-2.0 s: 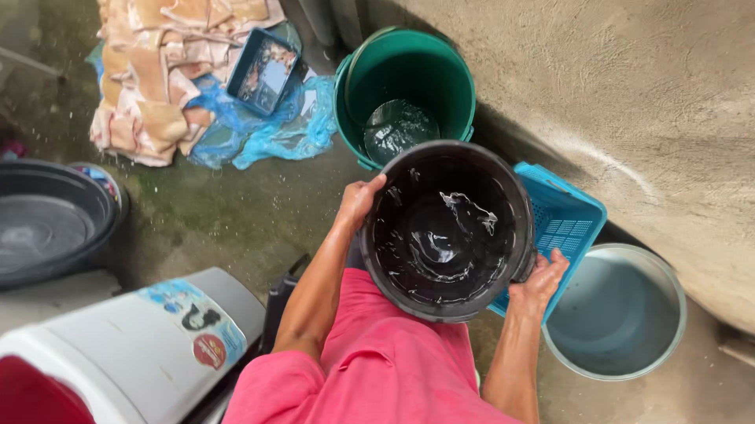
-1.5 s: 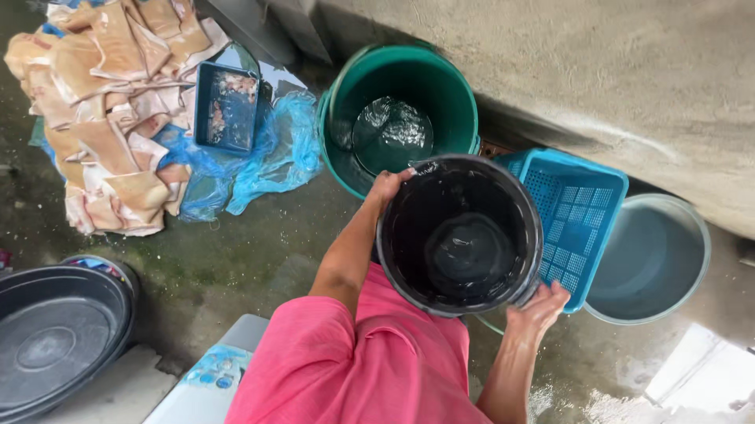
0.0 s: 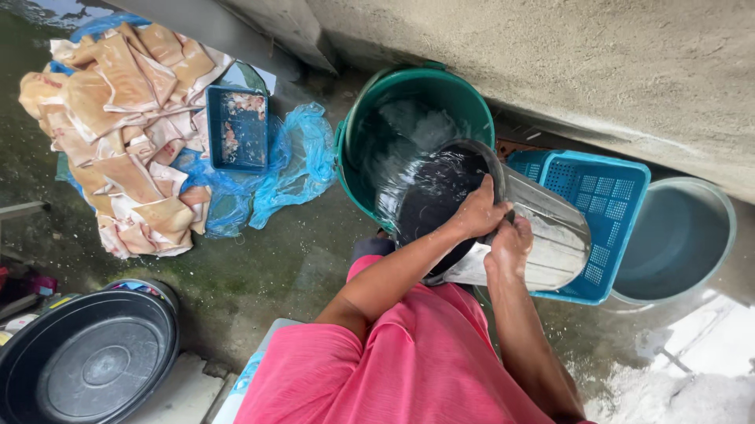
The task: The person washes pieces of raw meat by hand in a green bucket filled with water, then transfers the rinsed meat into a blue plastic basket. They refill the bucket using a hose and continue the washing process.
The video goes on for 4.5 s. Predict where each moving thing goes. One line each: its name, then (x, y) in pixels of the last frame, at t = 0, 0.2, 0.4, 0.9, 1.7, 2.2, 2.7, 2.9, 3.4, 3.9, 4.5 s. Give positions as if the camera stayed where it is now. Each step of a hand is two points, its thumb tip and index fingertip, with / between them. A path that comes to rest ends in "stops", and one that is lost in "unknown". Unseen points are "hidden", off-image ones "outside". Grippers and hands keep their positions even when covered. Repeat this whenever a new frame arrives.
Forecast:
black plastic bucket: (490, 221) (490, 219) (490, 222) (491, 217) (482, 201) (490, 215) (504, 226) (561, 254) (683, 365) outside outside
left hand: (508, 205)/(486, 177) (499, 193)/(488, 165) (489, 178)/(487, 157) (467, 141)/(464, 133) (420, 142)/(414, 116) (447, 152)/(444, 123) (556, 282)/(577, 234) (585, 331)/(627, 317) (608, 418)/outside outside outside
right hand: (502, 216)/(503, 213) (494, 209)/(496, 201) (479, 199)/(485, 187) (465, 159)/(466, 149) (420, 119)/(429, 123) (449, 127)/(459, 128) (575, 249)/(579, 247) (620, 323)/(615, 319) outside outside outside

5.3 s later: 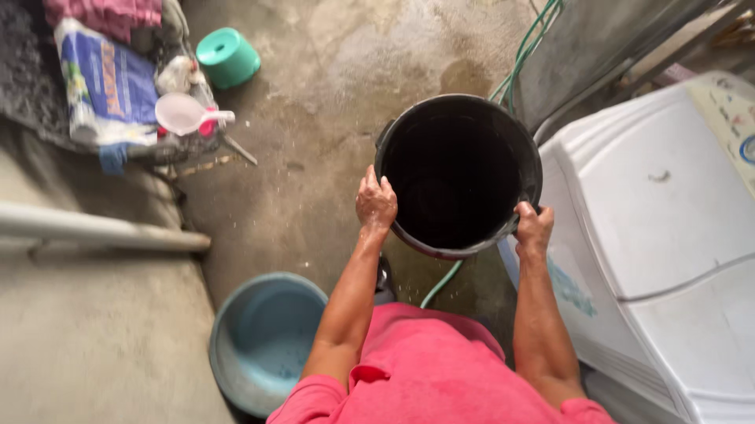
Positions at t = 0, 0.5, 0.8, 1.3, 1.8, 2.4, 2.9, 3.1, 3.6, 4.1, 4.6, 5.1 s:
black plastic bucket: (458, 177) (451, 96) (461, 41) outside outside (494, 21) (495, 13) (495, 13) (495, 13) (495, 13) hidden hidden
left hand: (384, 182)/(370, 168) (386, 80)/(377, 69) (405, 25)/(396, 15) outside outside (464, 6)/outside outside outside outside (470, 101)/(522, 115) (463, 248)/(516, 280) (464, 406)/outside
right hand: (519, 208)/(528, 208) (502, 124)/(516, 123) (506, 70)/(521, 69) (510, 23)/(520, 27) (514, 30)/(523, 34) (512, 43)/(522, 49) outside outside outside/(543, 23) (458, 126)/(446, 186) (446, 270)/(420, 325) outside

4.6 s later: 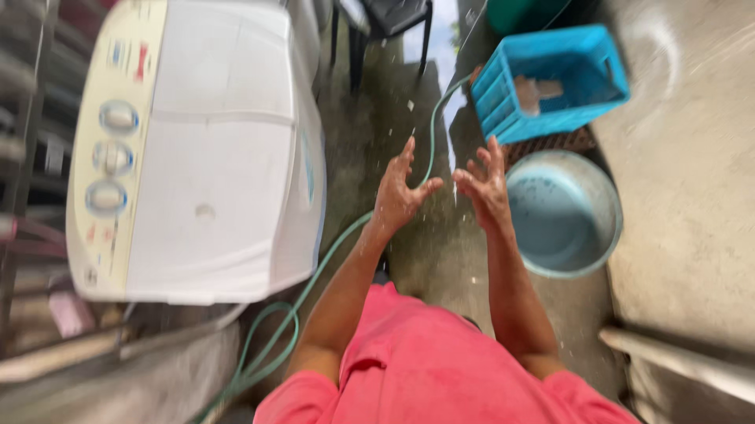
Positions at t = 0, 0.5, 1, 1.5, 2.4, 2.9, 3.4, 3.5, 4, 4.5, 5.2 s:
left hand: (440, 194)/(409, 147) (487, 76)/(465, 36) outside outside outside outside outside outside outside outside outside
right hand: (458, 184)/(494, 150) (510, 74)/(545, 62) outside outside outside outside outside outside outside outside outside

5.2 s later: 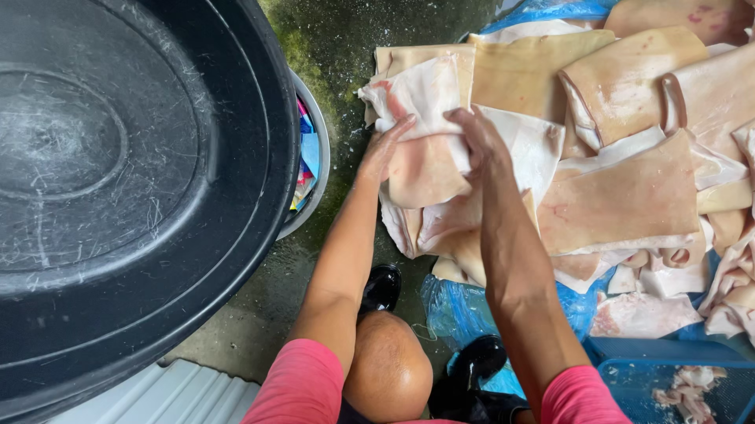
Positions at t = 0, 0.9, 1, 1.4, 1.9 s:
stack of raw pork skin slabs: (425, 135) (628, 216) outside outside outside
left hand: (412, 121)/(410, 121) (619, 270)/(557, 167) outside/(707, 240) unknown
right hand: (447, 118)/(447, 105) (750, 342)/(714, 218) outside outside outside

